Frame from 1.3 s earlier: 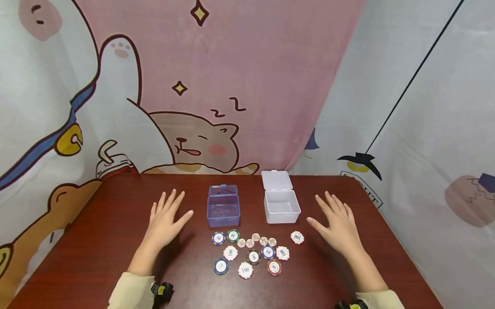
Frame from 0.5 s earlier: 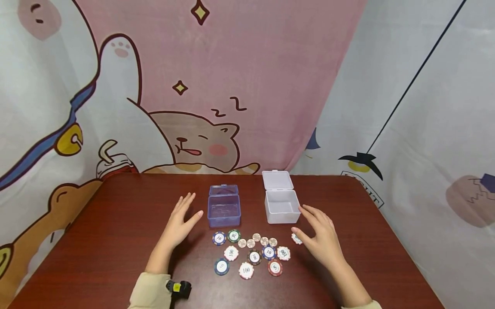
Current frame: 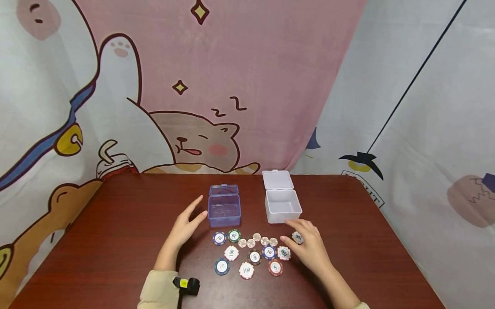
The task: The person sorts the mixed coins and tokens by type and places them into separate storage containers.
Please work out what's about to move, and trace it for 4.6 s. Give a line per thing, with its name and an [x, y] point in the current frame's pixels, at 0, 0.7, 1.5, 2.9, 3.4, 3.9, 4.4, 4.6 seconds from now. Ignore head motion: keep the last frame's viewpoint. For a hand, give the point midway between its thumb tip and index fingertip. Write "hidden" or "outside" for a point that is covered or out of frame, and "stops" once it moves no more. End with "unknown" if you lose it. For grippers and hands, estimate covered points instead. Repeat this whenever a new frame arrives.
right hand: [289, 231] [281, 239] [279, 241] [281, 242] [282, 243] [282, 242] [279, 240] [272, 240]

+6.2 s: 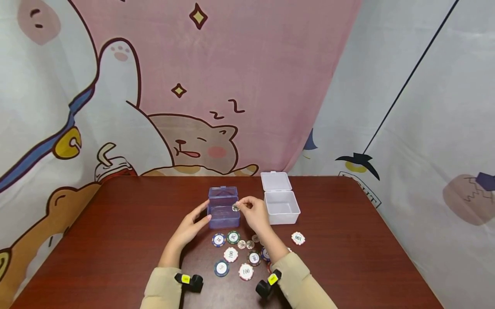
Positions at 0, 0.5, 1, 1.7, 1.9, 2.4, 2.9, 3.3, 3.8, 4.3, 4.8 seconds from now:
silver coin: [235, 208] [234, 203] [233, 204] [222, 218] stops
right hand: [243, 205] [241, 200] [240, 201] [242, 207] [244, 213] [247, 228] [248, 241] [246, 245] [247, 245] [250, 243] [251, 239]

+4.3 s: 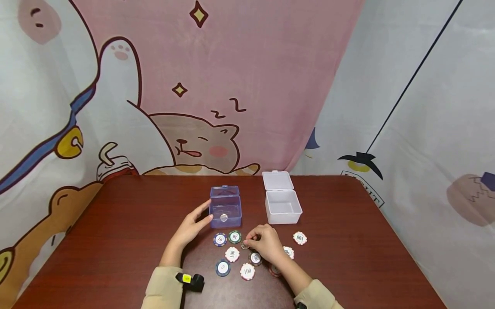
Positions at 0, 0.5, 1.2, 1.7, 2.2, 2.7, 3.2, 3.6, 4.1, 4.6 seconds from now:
silver coin: [244, 245] [245, 242] [242, 227] [239, 214] [236, 206] [233, 203] [231, 205] stops
right hand: [251, 243] [252, 239] [249, 224] [247, 211] [244, 204] [240, 202] [239, 203] [240, 203] [245, 214] [250, 228]

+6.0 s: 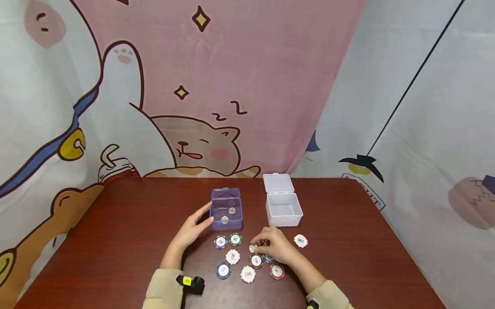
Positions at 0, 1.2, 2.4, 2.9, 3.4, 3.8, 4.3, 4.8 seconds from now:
silver coin: [253, 248] [253, 249] [242, 223] [238, 212] [234, 207] [234, 206] [236, 218] [236, 218]
right hand: [257, 248] [259, 247] [250, 222] [246, 211] [243, 206] stops

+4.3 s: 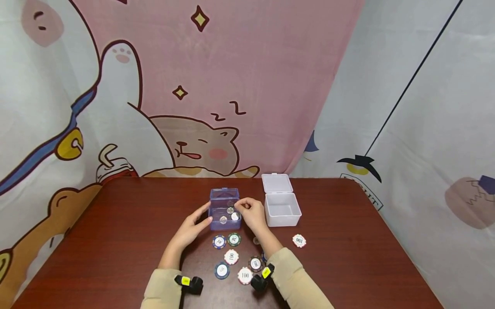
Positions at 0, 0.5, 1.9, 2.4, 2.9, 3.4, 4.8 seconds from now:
right hand: [241, 205] [243, 204] [257, 233] [261, 238] [262, 241] [261, 242] [256, 237]

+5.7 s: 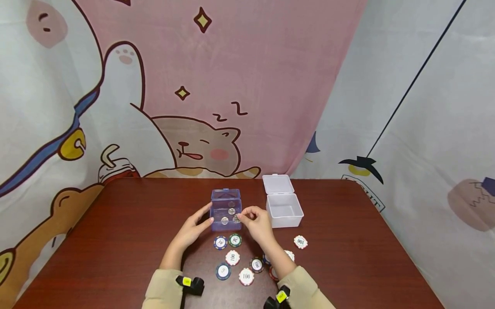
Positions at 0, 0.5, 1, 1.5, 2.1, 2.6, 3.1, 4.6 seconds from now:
right hand: [245, 217] [240, 210] [238, 210] [237, 211] [240, 210] [248, 220] [257, 234] [270, 246]

